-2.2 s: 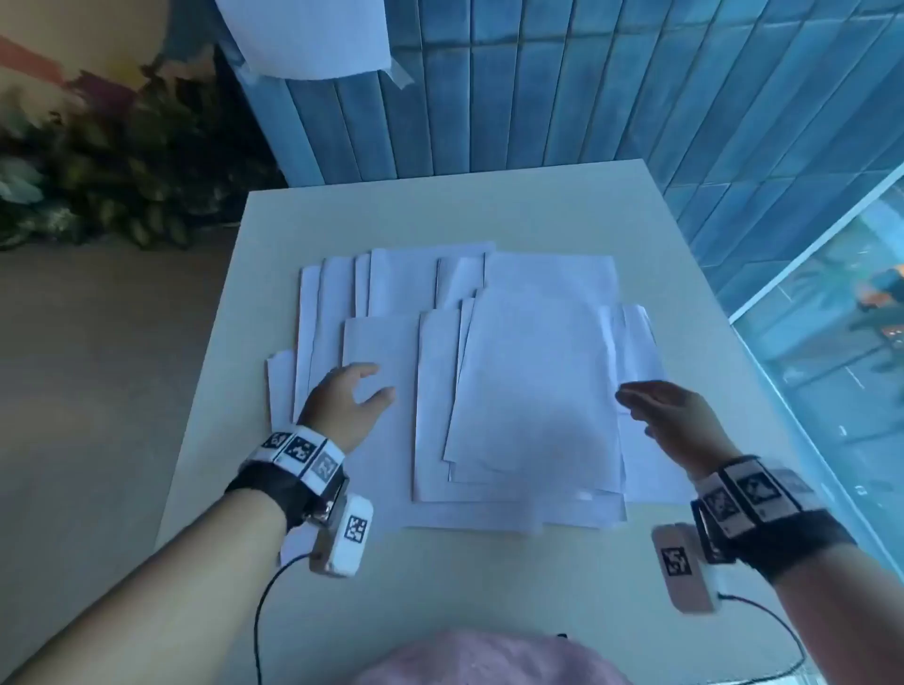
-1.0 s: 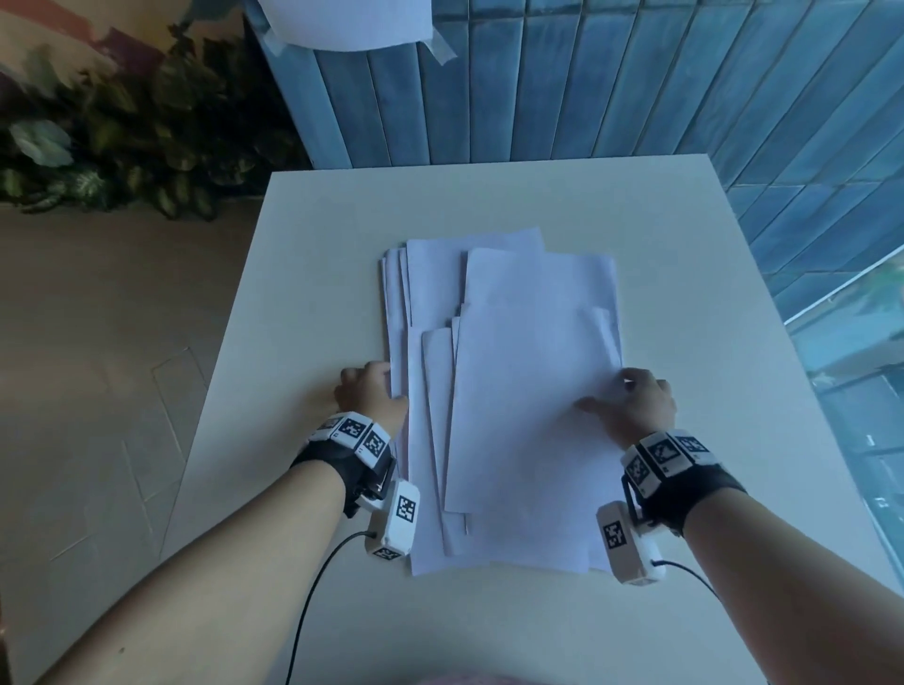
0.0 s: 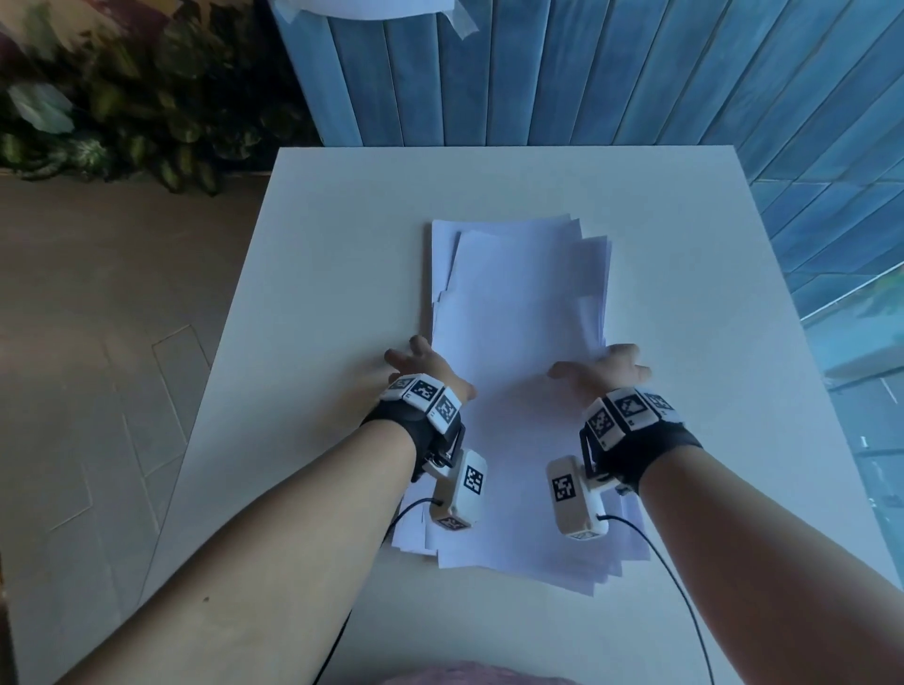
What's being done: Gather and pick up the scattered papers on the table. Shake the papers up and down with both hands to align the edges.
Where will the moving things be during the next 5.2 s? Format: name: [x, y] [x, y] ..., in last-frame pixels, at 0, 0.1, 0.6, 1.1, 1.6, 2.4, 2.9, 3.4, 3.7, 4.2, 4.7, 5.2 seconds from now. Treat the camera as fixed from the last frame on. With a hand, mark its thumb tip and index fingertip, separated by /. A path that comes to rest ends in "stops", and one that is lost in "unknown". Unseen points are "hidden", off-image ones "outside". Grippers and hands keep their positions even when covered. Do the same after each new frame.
stack of white papers: [517, 393] [518, 391] [528, 400] [535, 250] [547, 258] [525, 371] [523, 348] [531, 358] [531, 366] [518, 354] [507, 367] [509, 333]
left hand: [472, 396]/[424, 357] [464, 393]/[412, 363] [468, 398]/[436, 367] [452, 309]/[433, 256] [423, 368]/[391, 296] [441, 357]/[372, 286] [431, 333]/[395, 290] [455, 332]/[399, 257] [450, 364]/[419, 310] [435, 330]/[428, 309] [429, 325]/[423, 308] [378, 296]/[366, 259]
right hand: [559, 372]/[607, 360] [550, 376]/[581, 376] [562, 412]/[569, 407] [596, 318]/[610, 279] [611, 377]/[607, 353] [597, 355]/[651, 288] [598, 334]/[638, 308] [615, 328]/[659, 311] [596, 347]/[631, 311] [628, 271]/[707, 187] [560, 293]/[581, 284] [628, 306]/[661, 301]

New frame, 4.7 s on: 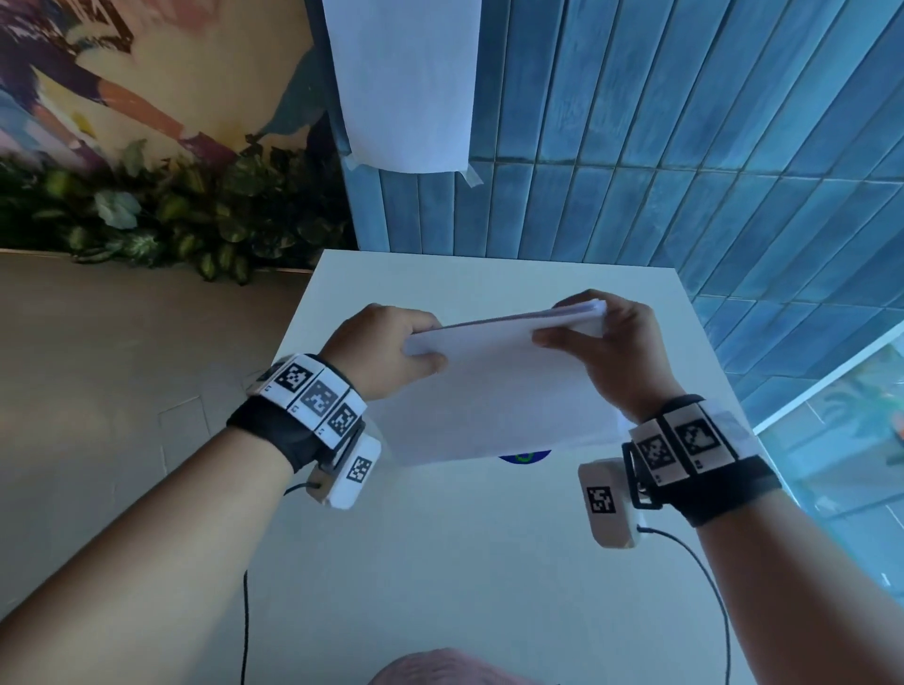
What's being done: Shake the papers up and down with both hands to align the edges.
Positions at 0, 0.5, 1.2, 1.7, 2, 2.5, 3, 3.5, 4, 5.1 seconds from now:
stack of white papers: [501, 388] [503, 371] [501, 394] [495, 405] [498, 413] [494, 405] [493, 406] [467, 395] [516, 384] [490, 376]
left hand: [449, 358]/[445, 348] [414, 340]/[407, 316] [414, 386]/[389, 360] [418, 402]/[391, 378] [428, 390]/[397, 362] [418, 375]/[394, 356] [416, 407]/[397, 381] [442, 352]/[440, 345] [430, 343]/[428, 337] [436, 361]/[409, 331]
right hand: [536, 337]/[548, 332] [583, 356]/[603, 350] [571, 393]/[599, 373] [558, 419]/[581, 398] [566, 403]/[593, 388] [563, 397]/[598, 382] [558, 419]/[579, 419] [518, 367]/[549, 306] [554, 352]/[556, 340] [531, 377]/[552, 346]

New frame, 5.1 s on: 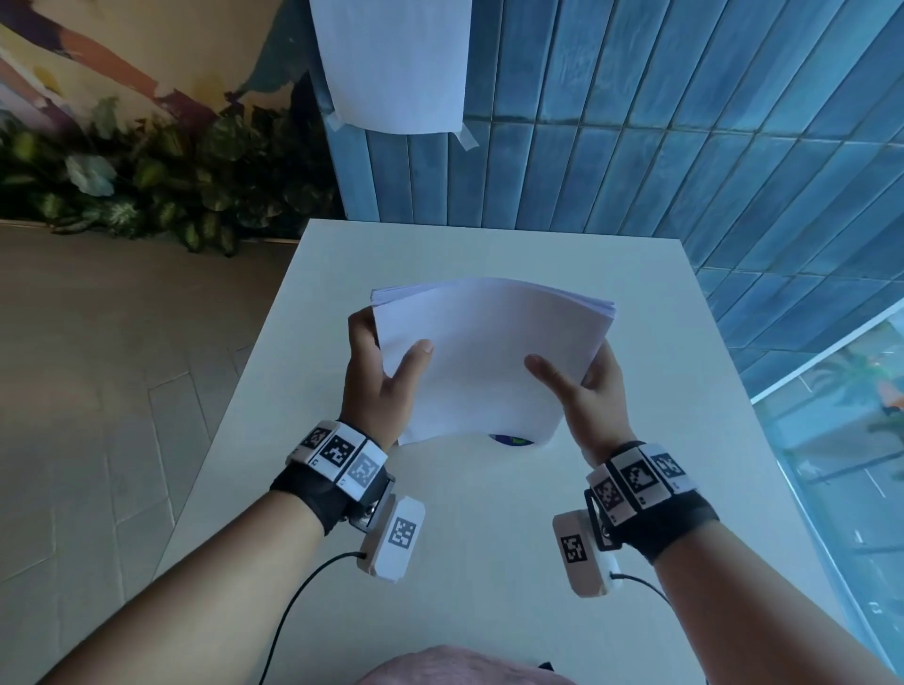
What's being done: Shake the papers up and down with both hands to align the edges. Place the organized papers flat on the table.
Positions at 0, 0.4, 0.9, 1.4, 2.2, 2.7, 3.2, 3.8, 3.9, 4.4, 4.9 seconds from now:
stack of white papers: [484, 360] [487, 361] [489, 360] [487, 359] [489, 346] [488, 348] [488, 383] [511, 401] [512, 415] [498, 426] [496, 418]
left hand: [425, 345]/[396, 312] [411, 311]/[396, 256] [404, 314]/[395, 274] [419, 350]/[405, 324] [427, 363]/[410, 332] [412, 355]/[403, 345] [444, 349]/[446, 337] [382, 347]/[380, 333] [394, 359]/[390, 345] [422, 358]/[418, 351] [417, 356]/[416, 357]
right hand: [529, 362]/[552, 327] [552, 320]/[608, 267] [566, 308]/[571, 277] [544, 341]/[557, 329] [531, 359]/[541, 345] [549, 362]/[563, 367] [537, 332]/[543, 316] [574, 355]/[582, 341] [570, 372]/[580, 362] [558, 386]/[571, 388] [550, 382]/[588, 377]

